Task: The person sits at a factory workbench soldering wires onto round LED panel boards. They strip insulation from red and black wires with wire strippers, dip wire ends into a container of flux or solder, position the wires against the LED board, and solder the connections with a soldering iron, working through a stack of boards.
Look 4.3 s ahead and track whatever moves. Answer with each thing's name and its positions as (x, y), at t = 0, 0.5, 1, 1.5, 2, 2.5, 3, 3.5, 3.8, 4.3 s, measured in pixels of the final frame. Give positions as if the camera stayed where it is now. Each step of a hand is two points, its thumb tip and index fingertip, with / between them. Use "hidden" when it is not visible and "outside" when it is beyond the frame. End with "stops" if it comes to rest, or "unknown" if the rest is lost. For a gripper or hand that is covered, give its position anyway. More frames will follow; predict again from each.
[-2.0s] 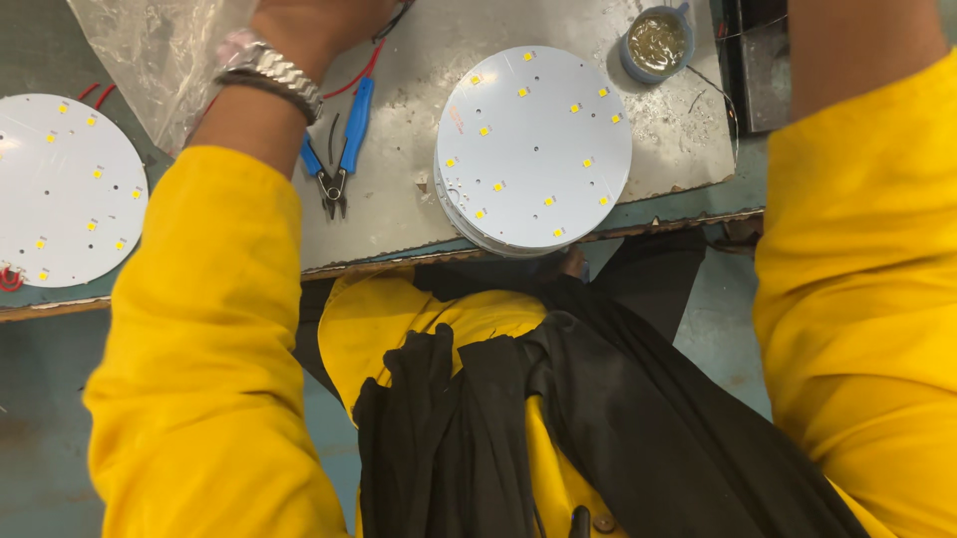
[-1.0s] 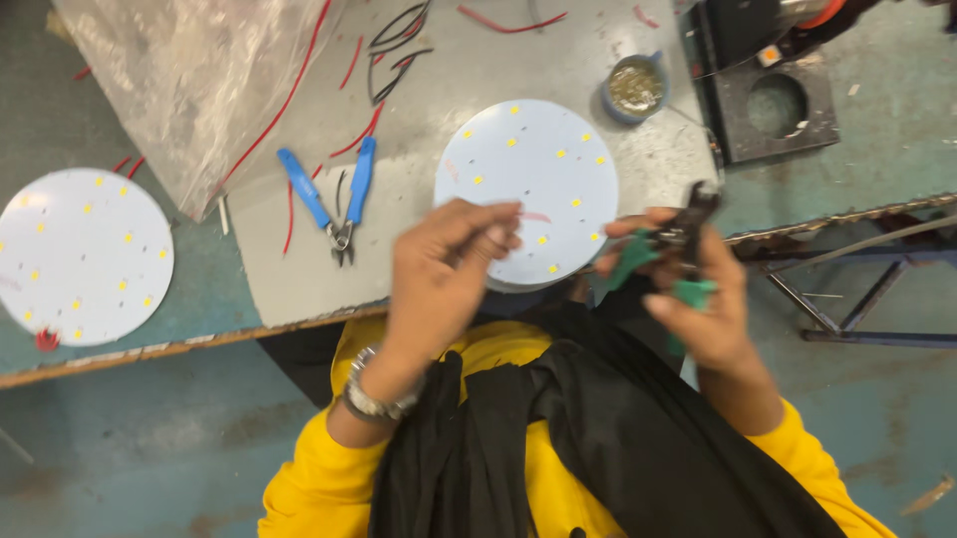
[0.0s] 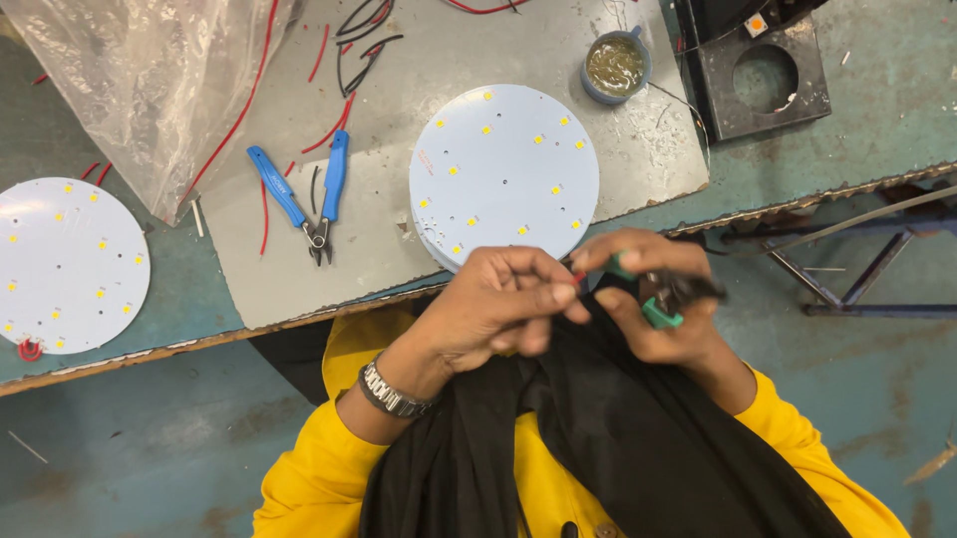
green-handled wire stripper: (658, 291) (645, 274) (675, 271) (704, 249) (736, 264) (628, 239) (632, 288) stops
short red wire piece: (577, 278) (581, 244) outside outside outside outside stops
short red wire piece: outside outside outside outside (588, 81) (551, 172) (606, 251) stops
left hand: (557, 286)/(565, 288) (569, 248)/(568, 250) outside (554, 6)/outside unknown
right hand: (600, 297)/(625, 253) (628, 324)/(609, 238) (658, 320)/(640, 241) (705, 301)/(668, 227) (718, 318)/(702, 230) (618, 301)/(597, 209) (624, 344)/(601, 256) (630, 336)/(606, 264) (628, 331)/(607, 262) (626, 325)/(608, 274)

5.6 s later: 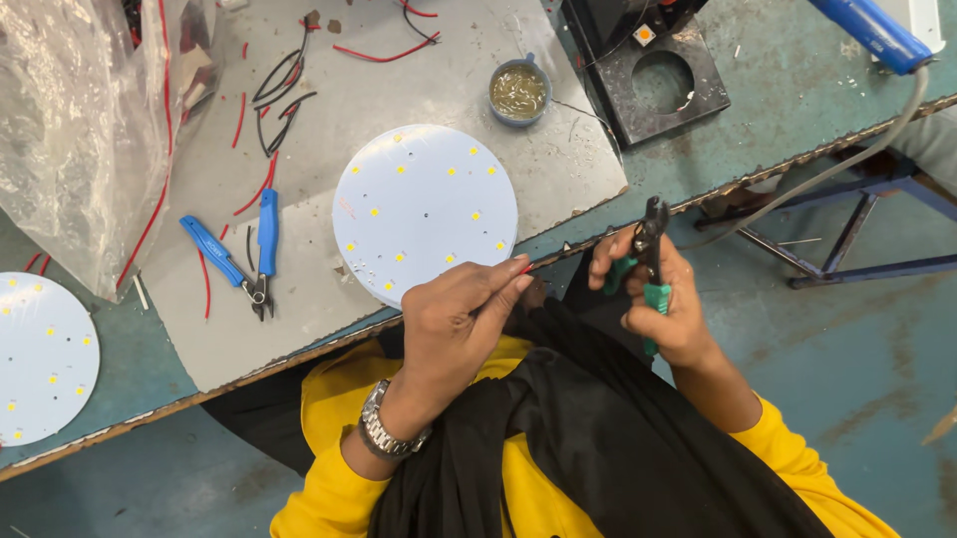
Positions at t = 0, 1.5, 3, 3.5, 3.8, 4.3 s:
green-handled wire stripper: (644, 262) (642, 268) (331, 55) stops
short red wire piece: (528, 267) (455, 284) (438, 279) (433, 277) (472, 262) (494, 266)
small blue flux cup: (517, 91) (517, 91) (517, 91) (521, 100) (548, 163) (533, 242)
left hand: (521, 282)/(521, 259) (455, 291)/(456, 282) (434, 295)/(433, 287) (423, 290)/(419, 280) (461, 280)/(457, 268) (487, 286)/(477, 277)
right hand: (631, 320)/(617, 254) (628, 331)/(606, 256) (487, 45)/outside (511, 148)/(539, 22) (540, 207)/(594, 112) (533, 275)/(613, 200)

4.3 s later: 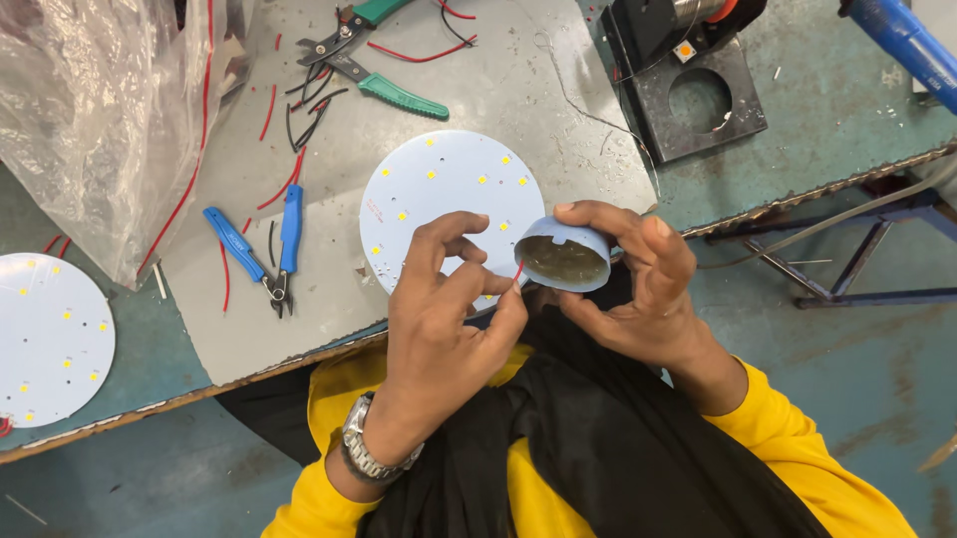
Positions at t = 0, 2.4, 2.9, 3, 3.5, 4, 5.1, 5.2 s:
short red wire piece: (517, 275) (440, 267) (433, 276) (429, 294) (430, 305) (438, 300) stops
small blue flux cup: (564, 257) (577, 178) stops
blue soldering iron: (894, 30) hidden hidden hidden (847, 147) (666, 239) (578, 273) (599, 256)
left hand: (509, 295)/(500, 285) (432, 276)/(425, 276) (424, 288)/(417, 288) (414, 304)/(405, 308) (422, 314)/(411, 310) (425, 311)/(420, 299) (433, 306)/(424, 299) (434, 307)/(424, 297)

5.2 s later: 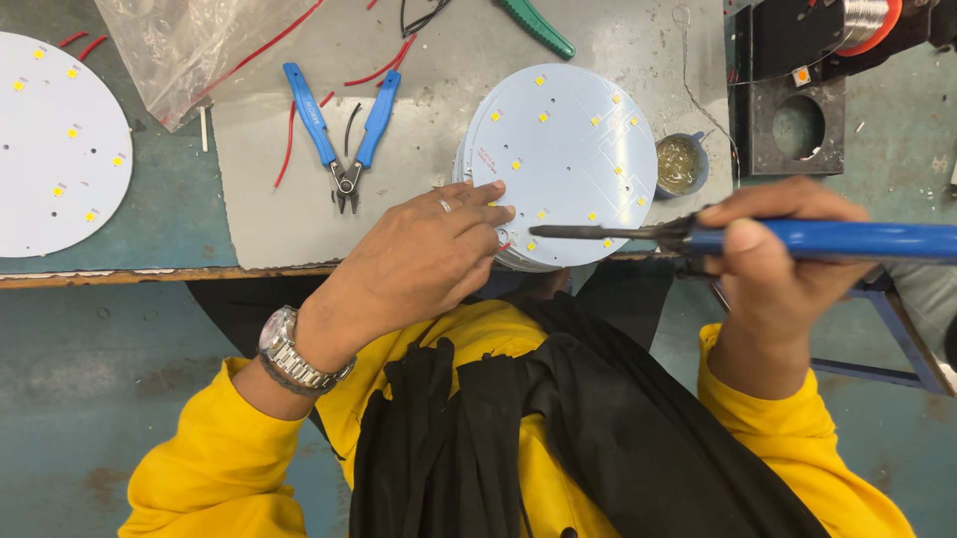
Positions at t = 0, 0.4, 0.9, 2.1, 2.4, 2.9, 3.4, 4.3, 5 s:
short red wire piece: (502, 247) (490, 252) (467, 255) (468, 254) (469, 253) (482, 252) (508, 241) hidden hidden
blue soldering iron: (755, 238) (907, 231) (873, 230) (853, 183) (858, 184) (854, 204) (749, 237) (736, 238) (714, 243)
left hand: (494, 254)/(486, 240) (472, 267)/(476, 248) (455, 260)/(453, 256) (456, 259)/(461, 252) (457, 258)/(460, 252) (470, 255)/(475, 251) (501, 244)/(496, 241) (498, 245)/(497, 231) (498, 243)/(497, 226)
right hand: (739, 227)/(738, 216) (924, 205)/(910, 211) (870, 201)/(857, 200) (853, 154)/(829, 159) (860, 154)/(836, 159) (886, 186)/(861, 189) (750, 226)/(744, 219) (723, 224)/(714, 222) (686, 228)/(676, 228)

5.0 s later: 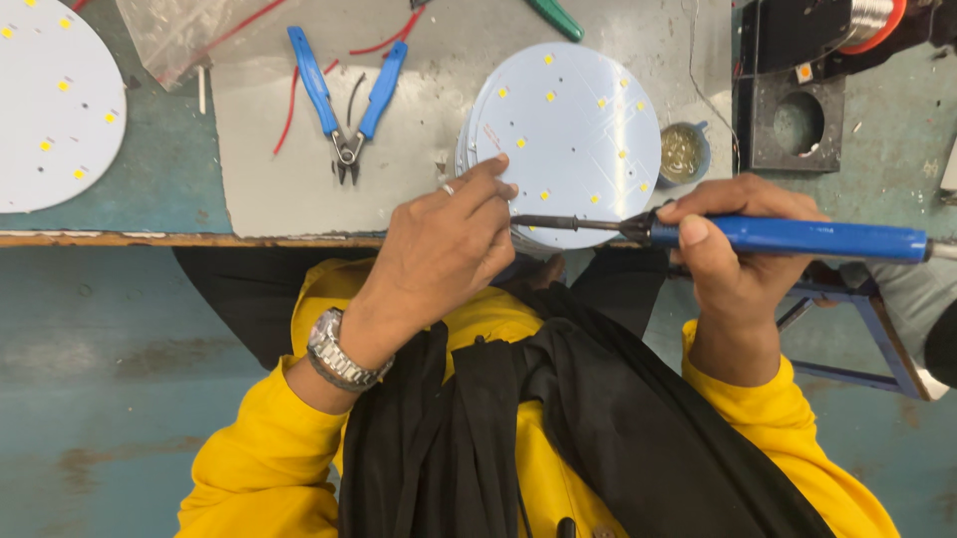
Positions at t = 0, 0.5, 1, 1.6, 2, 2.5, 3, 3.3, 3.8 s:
short red wire piece: hidden hidden hidden (460, 235) (467, 233) (487, 229) (507, 224) stops
blue soldering iron: (718, 233) (842, 215) (858, 211) (822, 189) (856, 199) (799, 206) (725, 229) (716, 230) (739, 224)
left hand: (502, 226)/(501, 210) (496, 217)/(494, 203) (472, 226)/(467, 224) (451, 237)/(447, 234) (456, 238)/(454, 233) (490, 232)/(484, 233) (499, 227)/(497, 227) stops
right hand: (692, 217)/(680, 218) (874, 198)/(861, 202) (868, 188)/(854, 193) (824, 162)/(804, 165) (872, 181)/(847, 181) (841, 192)/(804, 198) (722, 215)/(706, 213) (710, 219)/(694, 215) (740, 209)/(726, 209)

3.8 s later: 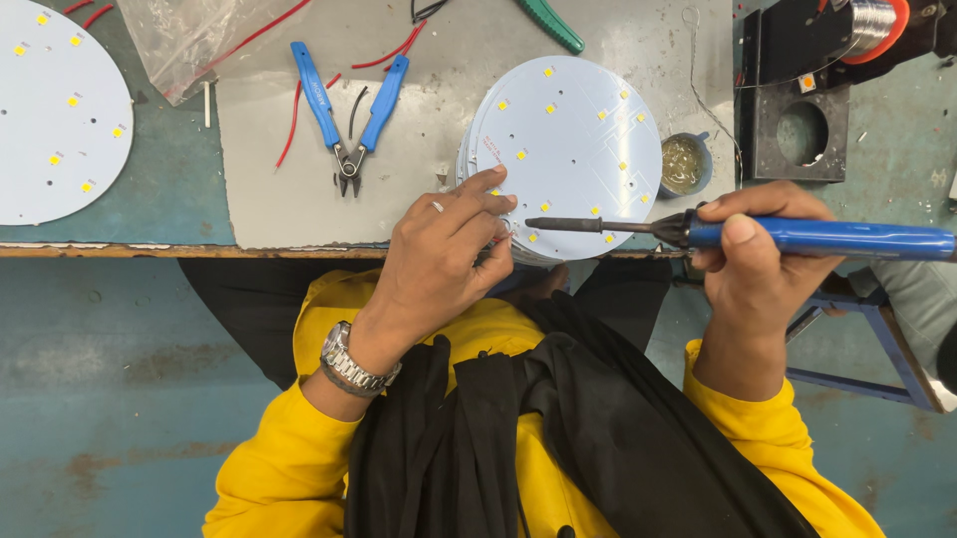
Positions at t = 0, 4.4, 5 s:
short red wire piece: (508, 235) (489, 239) (473, 229)
blue soldering iron: (740, 233) hidden outside
left hand: (501, 236)/(495, 237) (486, 238)/(478, 229) (469, 226)/(464, 221)
right hand: (741, 219)/(728, 218) (912, 277)/(881, 264) outside

